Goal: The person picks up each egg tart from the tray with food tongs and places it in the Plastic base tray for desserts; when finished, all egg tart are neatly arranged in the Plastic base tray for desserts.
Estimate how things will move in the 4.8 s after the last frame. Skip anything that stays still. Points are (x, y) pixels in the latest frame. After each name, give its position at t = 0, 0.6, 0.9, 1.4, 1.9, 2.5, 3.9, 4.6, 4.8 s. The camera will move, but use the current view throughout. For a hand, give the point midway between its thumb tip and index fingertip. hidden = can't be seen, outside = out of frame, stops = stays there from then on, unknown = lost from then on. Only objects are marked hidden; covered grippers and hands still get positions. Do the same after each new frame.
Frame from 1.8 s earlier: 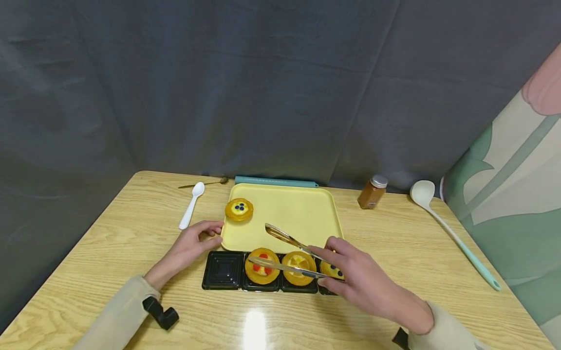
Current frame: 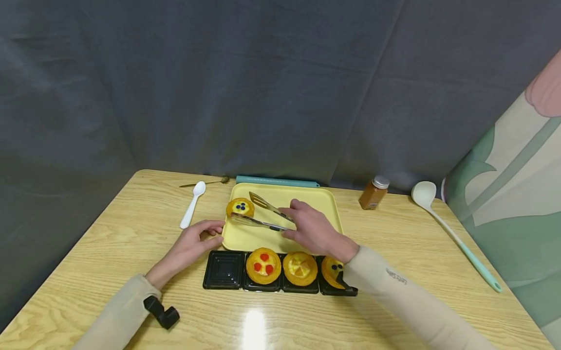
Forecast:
metal food tongs: (267, 216) (266, 216) (266, 217) (269, 215) (274, 225) (270, 234) (269, 237) (263, 255) (258, 264)
egg tart with three blueberries: (240, 209) (240, 209) (240, 210) (242, 207) (244, 224) (237, 233) (238, 231) (230, 247) (225, 259)
right hand: (287, 222) (283, 224) (283, 224) (287, 224) (293, 233) (290, 240) (288, 243) (287, 262) (283, 271)

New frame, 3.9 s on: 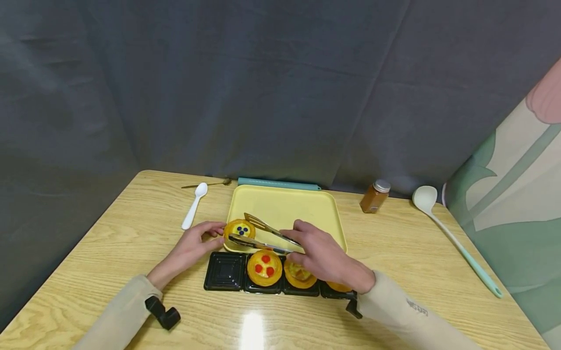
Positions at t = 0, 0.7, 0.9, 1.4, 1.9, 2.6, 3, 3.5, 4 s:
metal food tongs: (270, 239) (264, 257) (259, 265) (256, 273) (263, 268) (342, 259) (381, 244) stops
egg tart with three blueberries: (239, 232) (231, 249) (226, 260) (223, 267) stops
right hand: (289, 245) (288, 264) (284, 272) (280, 277) (290, 274) (363, 271) (397, 256) (400, 251) (403, 250)

